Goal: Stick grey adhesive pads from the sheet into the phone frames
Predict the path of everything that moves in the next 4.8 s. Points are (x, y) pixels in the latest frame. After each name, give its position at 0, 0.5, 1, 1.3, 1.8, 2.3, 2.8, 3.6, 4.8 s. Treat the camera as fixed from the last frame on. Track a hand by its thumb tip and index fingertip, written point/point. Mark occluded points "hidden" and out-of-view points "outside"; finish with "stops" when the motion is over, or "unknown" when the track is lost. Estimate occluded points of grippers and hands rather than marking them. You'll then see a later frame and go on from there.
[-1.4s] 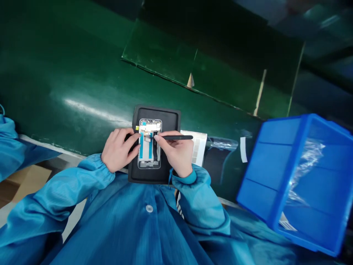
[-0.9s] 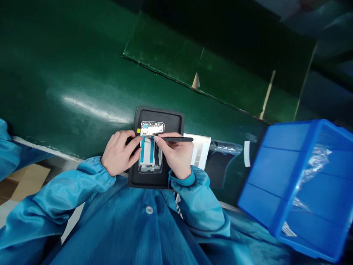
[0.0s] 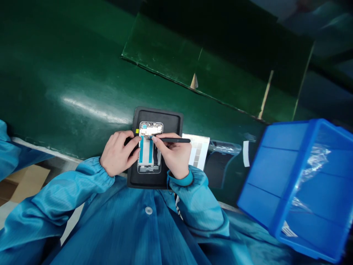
black tweezers: (170, 140) (169, 140) (169, 140) (169, 140) (169, 140) (181, 150) (184, 173) (253, 190) (280, 186)
left hand: (138, 148)/(140, 138) (137, 148)/(140, 139) (138, 148)/(140, 138) (138, 148)/(140, 138) (138, 148)/(144, 137) (140, 148)/(148, 138) (138, 157)/(143, 141) (175, 158)/(178, 148) (245, 161)/(229, 159)
right hand: (154, 137)/(156, 137) (153, 137)/(156, 137) (153, 137)/(156, 137) (153, 137)/(156, 137) (153, 137)/(155, 137) (161, 145)/(164, 142) (166, 167)/(168, 164) (234, 177)/(235, 176) (263, 174)/(267, 173)

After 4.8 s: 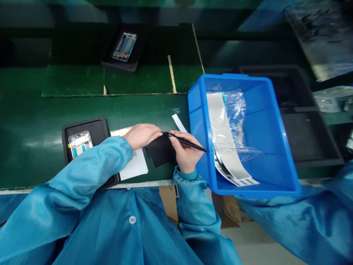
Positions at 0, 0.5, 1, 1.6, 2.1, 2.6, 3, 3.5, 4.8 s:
black tweezers: (185, 141) (183, 142) (175, 135) (92, 134) (91, 135) (92, 135) (91, 135) (94, 135) (132, 152)
left hand: (161, 133)/(159, 136) (161, 134)/(158, 136) (141, 127)/(144, 118) (76, 152)/(77, 143) (77, 152)/(78, 142) (76, 152)/(79, 143) (76, 152)/(78, 142) (80, 154)/(84, 145) (112, 88)/(110, 77)
right hand: (171, 137)/(175, 135) (170, 136)/(173, 136) (159, 132)/(163, 132) (80, 139)/(85, 138) (78, 138)/(85, 138) (80, 139)/(85, 139) (80, 139)/(85, 139) (82, 137)/(87, 136) (121, 151)/(122, 149)

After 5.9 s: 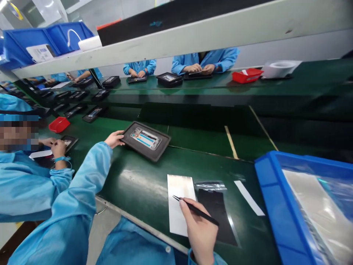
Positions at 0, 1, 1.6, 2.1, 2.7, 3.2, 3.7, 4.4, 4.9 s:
black tweezers: (196, 211) (258, 227) (242, 204) (238, 203) (256, 210) (206, 207) (207, 206) (210, 208) (198, 203)
black tray with phone frame: (146, 140) (145, 178) stops
grey adhesive pad: hidden hidden hidden hidden hidden (186, 199) (186, 199) (188, 201) (170, 196)
left hand: (127, 135)/(127, 133) (198, 189)/(205, 180) (207, 188)/(213, 189) (209, 195)/(216, 185) (212, 193)/(219, 184) (178, 202)/(186, 192) (177, 205)/(185, 194) (181, 207)/(187, 195) (166, 183)/(169, 182)
right hand: (183, 201)/(184, 200) (235, 211)/(239, 210) (226, 197)/(227, 195) (223, 196)/(225, 195) (236, 199)/(242, 198) (192, 202)/(194, 199) (194, 200)/(195, 198) (196, 200)/(197, 199) (182, 197)/(186, 197)

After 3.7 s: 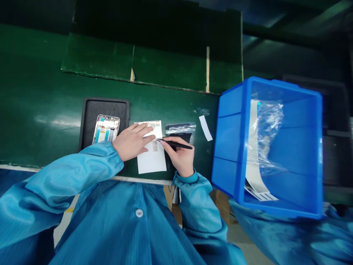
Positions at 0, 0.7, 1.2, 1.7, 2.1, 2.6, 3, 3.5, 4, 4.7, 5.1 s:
black tweezers: (174, 144) (177, 145) (171, 152) (137, 152) (133, 147) (123, 134) (120, 129) stops
grey adhesive pad: (155, 141) (157, 143) (139, 149) (111, 153) (109, 148) (104, 135) (102, 132) stops
left hand: (145, 148)/(154, 137) (149, 149)/(156, 136) (131, 136)/(136, 132) (107, 149)/(108, 152) (101, 148)/(102, 144) (109, 161)/(108, 157) (96, 145)/(97, 137) stops
right hand: (163, 141)/(164, 139) (165, 141)/(165, 140) (152, 149)/(157, 148) (120, 150)/(125, 147) (114, 146)/(120, 144) (108, 133)/(114, 132) (106, 129)/(111, 129) stops

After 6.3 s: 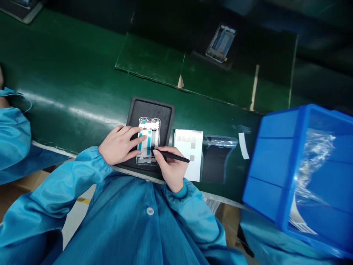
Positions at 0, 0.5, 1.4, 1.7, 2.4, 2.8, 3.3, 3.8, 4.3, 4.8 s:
black tweezers: (170, 155) (175, 160) (184, 171) (191, 174) (225, 191) (251, 187) (270, 170) (274, 170) (270, 169) (282, 171)
black tray with phone frame: (148, 138) (148, 140) (96, 110) (96, 110) hidden hidden hidden hidden hidden hidden
black tray with phone frame: (220, 43) (220, 43) (220, 43) (230, 37) (154, 51) (151, 148) (152, 140) stops
left hand: (140, 150)/(146, 138) (131, 140)/(131, 129) (198, 75)/(199, 59) (204, 63)/(201, 55) (133, 22)/(125, 24) (163, 110)/(166, 105) (224, 147)/(230, 142) (235, 148)/(232, 148) (234, 148)/(230, 148) (226, 144)/(225, 138)
right hand: (155, 150)/(157, 149) (160, 154)/(163, 152) (175, 167)/(175, 166) (179, 169)/(181, 170) (213, 187)/(211, 185) (231, 178)/(231, 175) (254, 160)/(255, 158) (255, 160)/(258, 158) (251, 159)/(256, 158) (260, 157)/(260, 157)

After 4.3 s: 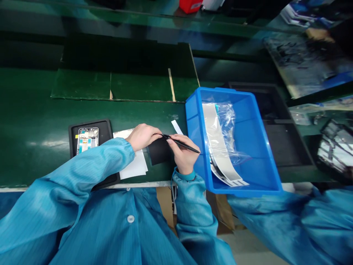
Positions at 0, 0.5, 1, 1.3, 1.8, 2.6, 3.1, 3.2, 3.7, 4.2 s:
black tweezers: (180, 143) (185, 142) (137, 140) (101, 130) (101, 128) (101, 130) (101, 130) (102, 130) (102, 130) (113, 128)
small black adhesive strip: hidden (162, 134) (118, 146) (85, 137) (86, 137) (87, 137) (88, 137) (88, 137) (88, 137) hidden
left hand: (160, 135)/(162, 136) (157, 134)/(158, 129) (81, 142)/(81, 139) (82, 154)/(81, 145) (84, 157)/(86, 148) (88, 146)/(90, 139) (88, 146)/(91, 139) (88, 147)/(91, 139) (88, 146)/(91, 139) (88, 149)/(96, 140)
right hand: (168, 140)/(171, 137) (170, 136)/(174, 136) (126, 140)/(130, 140) (87, 133)/(97, 133) (89, 131)/(98, 131) (90, 132)/(97, 133) (90, 132)/(97, 133) (91, 132)/(97, 133) (91, 132)/(98, 132) (100, 130)/(108, 130)

